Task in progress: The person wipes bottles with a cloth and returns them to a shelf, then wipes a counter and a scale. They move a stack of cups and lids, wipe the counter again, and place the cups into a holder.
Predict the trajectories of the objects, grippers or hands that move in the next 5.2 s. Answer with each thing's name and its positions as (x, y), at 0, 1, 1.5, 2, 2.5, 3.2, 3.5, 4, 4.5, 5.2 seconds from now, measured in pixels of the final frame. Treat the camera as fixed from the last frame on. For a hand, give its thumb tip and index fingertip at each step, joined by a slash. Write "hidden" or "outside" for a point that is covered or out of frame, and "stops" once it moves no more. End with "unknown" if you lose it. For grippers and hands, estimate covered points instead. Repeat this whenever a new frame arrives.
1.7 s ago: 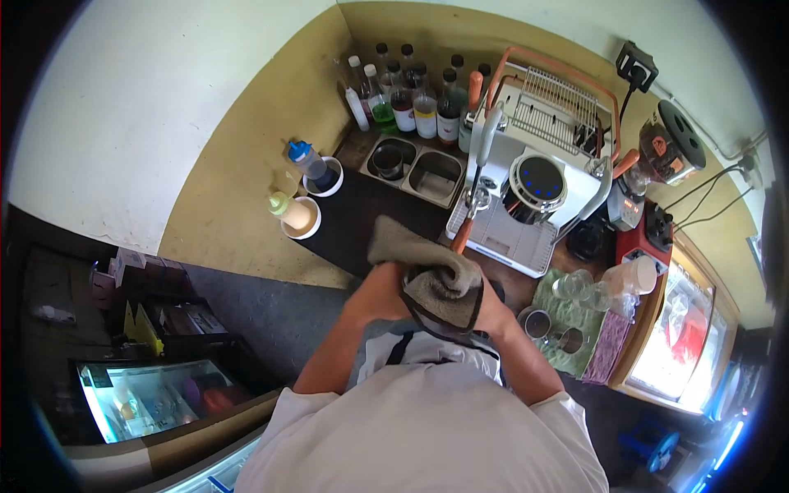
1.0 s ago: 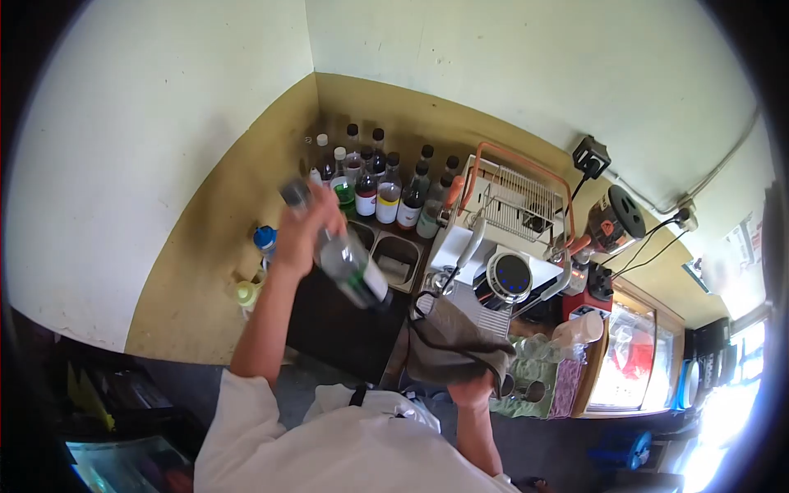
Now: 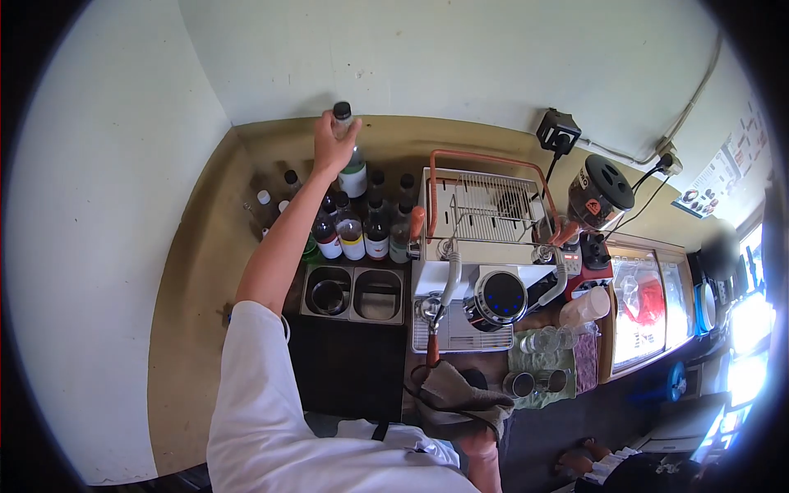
gray-brown cloth: (459, 399) (460, 393) (455, 396) (429, 400) (398, 403) (425, 418) (408, 382) (403, 424) (413, 394) (376, 425)
clear bottle with green and white label: (350, 164) (348, 196) stops
dark syrup bottle with white and yellow label: hidden (325, 199) (320, 179) (220, 171) (358, 370) (380, 424) (370, 401) (376, 424) (365, 435) hidden
left hand: (359, 123)/(341, 117) (325, 186)/(324, 168) (314, 144)/(306, 125) (132, 107)/(102, 90) (364, 338)/(358, 332) (378, 452)/(359, 446) (344, 368)/(343, 387) (384, 421)/(369, 429) (378, 432)/(365, 441) (389, 421)/(381, 387)
right hand: (492, 417)/(467, 395) (484, 412)/(469, 386) (474, 415)/(462, 385) unknown

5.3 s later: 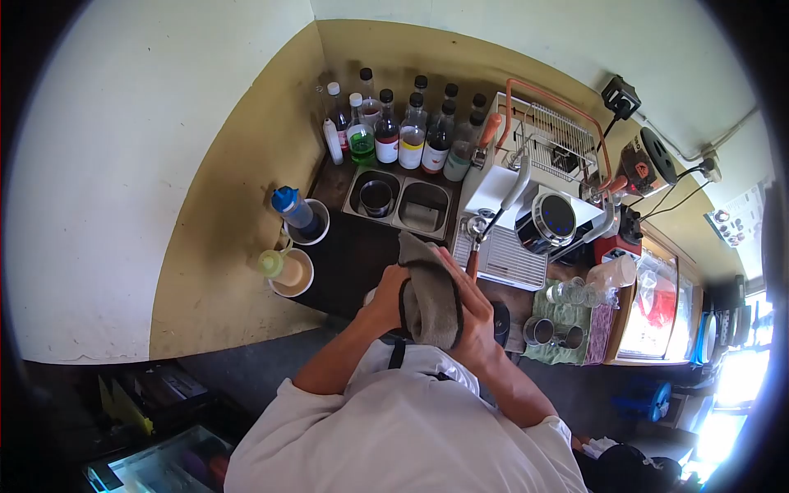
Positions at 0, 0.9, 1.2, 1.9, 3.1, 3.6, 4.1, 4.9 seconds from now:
gray-brown cloth: (429, 296) (499, 328) (504, 335) (500, 318) (498, 320) (494, 325) (499, 187) (446, 256)
dark syrup bottle with white and yellow label: hidden (389, 9) (397, 44) (400, 91) (394, 101) stops
orange syrup bottle with white label: (369, 106) (369, 106) (369, 106) (369, 106) (369, 100) (368, 59) (399, 56) (408, 201)
left hand: (438, 309)/(436, 274) outside outside/(386, 4) (419, 64)/(406, 71) (374, 83)/(366, 70) (367, 24)/(360, 11) outside (429, 185)/(421, 174)
right hand: (424, 312)/(430, 274) (543, 340)/(518, 317) (537, 347)/(520, 330) (536, 330)/(511, 310) (539, 333)/(517, 313) (540, 337)/(517, 317) (464, 236)/(471, 183) (423, 280)/(437, 213)

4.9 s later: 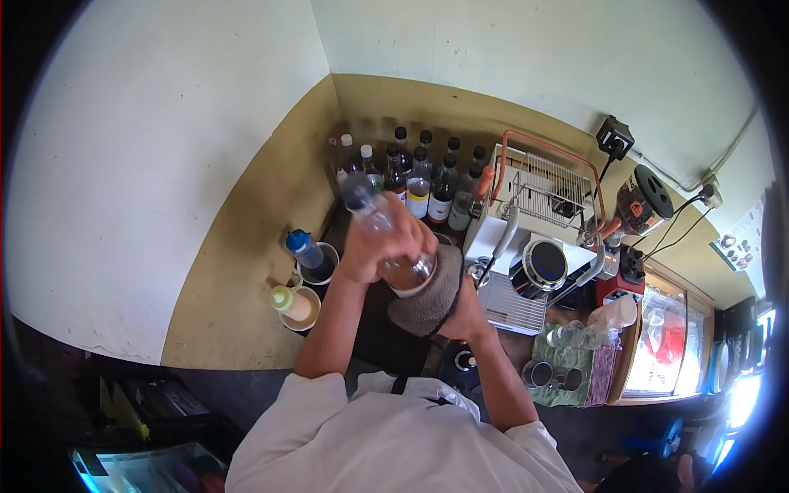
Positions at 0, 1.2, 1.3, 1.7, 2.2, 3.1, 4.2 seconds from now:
gray-brown cloth: (432, 299) (436, 301) (434, 309) (431, 327) (490, 342) (453, 349) (469, 344)
orange syrup bottle with white label: (397, 250) hidden hidden hidden (416, 339) hidden hidden
left hand: (407, 238)/(402, 228) (431, 333)/(438, 280) (427, 336)/(434, 290) (429, 338)/(429, 315) (436, 338)/(436, 325) (438, 358)/(438, 336) (459, 352)/(460, 337)
right hand: (410, 319)/(424, 261) (418, 335)/(430, 282) (413, 340)/(425, 287) (425, 345)/(435, 318) (486, 355)/(486, 326) (458, 377)/(460, 363) (455, 391)/(458, 359)

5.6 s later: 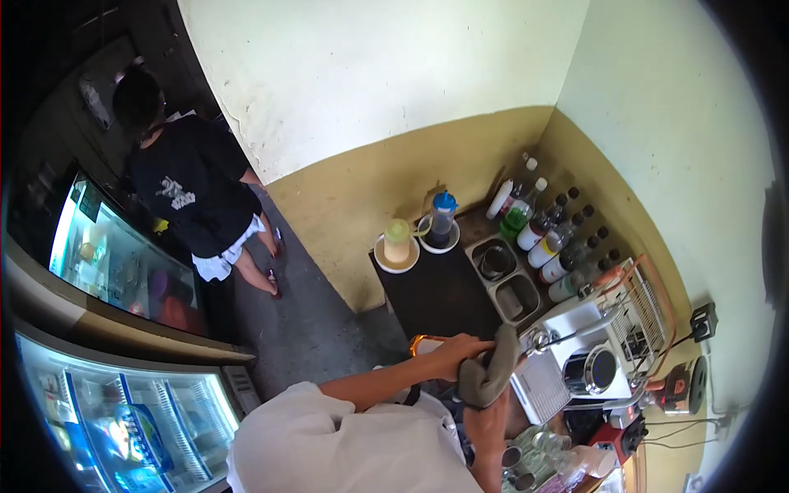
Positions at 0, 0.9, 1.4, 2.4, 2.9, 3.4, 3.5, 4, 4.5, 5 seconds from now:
gray-brown cloth: (489, 370) (447, 325) (438, 323) (527, 396) (501, 430) (496, 437) (497, 436) (491, 434) stops
orange syrup bottle with white label: (434, 351) (402, 334) (407, 318) (544, 149) (588, 138) (559, 173) (558, 180) (539, 183) (537, 180) (536, 177)
left hand: (473, 376)/(497, 345) (447, 354)/(463, 318) (454, 336)/(470, 303) (580, 90)/(566, 105) (612, 97)/(597, 85) (580, 146)/(571, 138) (580, 160)/(572, 152) (550, 176)/(550, 174) stops
right hand: (467, 396)/(479, 369) (430, 339)/(438, 313) (420, 323)/(436, 296) (525, 409)/(533, 398) (506, 431)/(512, 423) (503, 435)/(509, 429) (502, 435)/(509, 429) (497, 443)/(505, 438) (479, 450)/(490, 448) (474, 438)/(484, 435)

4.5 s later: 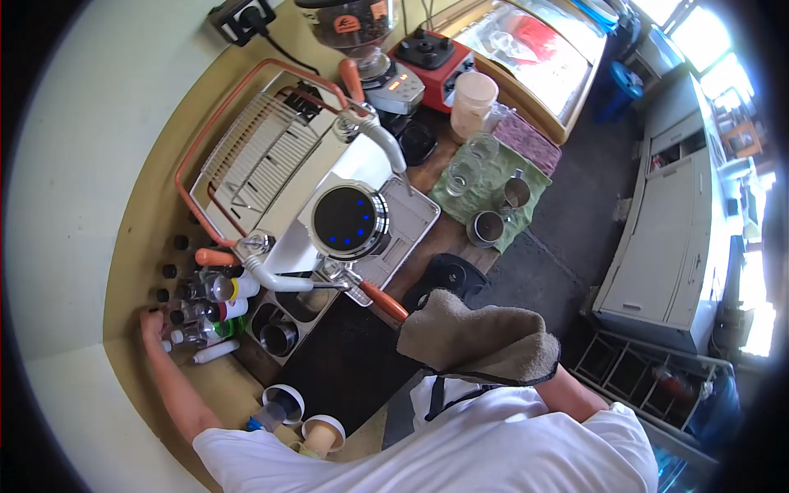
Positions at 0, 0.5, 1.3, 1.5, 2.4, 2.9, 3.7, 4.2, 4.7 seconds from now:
gray-brown cloth: (478, 341) (473, 337) (533, 309) (592, 285) (717, 309) (707, 313) (709, 322) (713, 283) (718, 252)
blue and white pen: hidden hidden (713, 283) (713, 283) (713, 283) (713, 283) (721, 269) (729, 254) (736, 247)
left hand: (166, 305)/(162, 307) (162, 304)/(158, 301) (156, 466)/(111, 416) (647, 368)/(669, 328) (722, 289)/(733, 300) (713, 270)/(712, 271) (720, 262)/(721, 264) (725, 250)/(726, 252) (729, 229)/(731, 232)
right hand: (500, 349)/(493, 327) (485, 358)/(478, 340) (545, 328)/(539, 312) (587, 313)/(584, 299) (700, 311)/(699, 307) (707, 304)/(710, 316) (710, 313)/(710, 330) (713, 276)/(715, 291) (716, 244)/(720, 261)

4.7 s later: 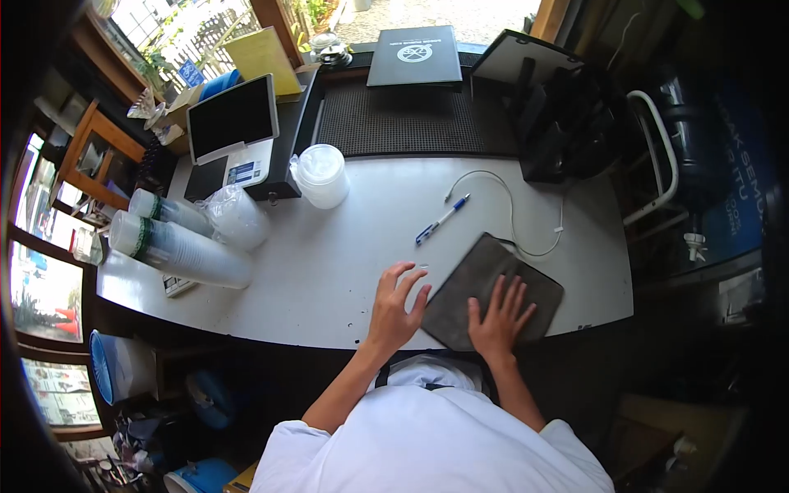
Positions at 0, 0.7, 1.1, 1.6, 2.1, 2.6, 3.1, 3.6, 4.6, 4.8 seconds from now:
gray-brown cloth: (493, 296) (354, 298) (331, 300) (336, 296) (402, 293) (532, 285) (597, 286) (580, 288) (461, 298) (403, 261)
blue and white pen: (443, 219) (434, 225) (397, 172) (380, 140) stops
white charging cable: (513, 222) (513, 222) (513, 222) (513, 222) (583, 235) (656, 243) (721, 266) (673, 227) (589, 240) (598, 238)
left hand: (426, 290)/(424, 272) (383, 291)/(353, 262) (365, 300)/(332, 266) (362, 292)/(330, 260) (432, 311)/(426, 266) (552, 307)/(563, 267) (612, 307)/(622, 276) (596, 322)/(605, 292) (497, 306)/(495, 268) (437, 251)/(418, 215)
right hand: (474, 303)/(505, 277) (445, 228)/(440, 218) (407, 178)/(412, 177) (450, 164)/(441, 151) (579, 204)/(577, 195) (698, 210)/(695, 200) (765, 216)/(760, 208) (684, 202)/(676, 202) (582, 220)/(584, 221) (597, 200)/(600, 213)

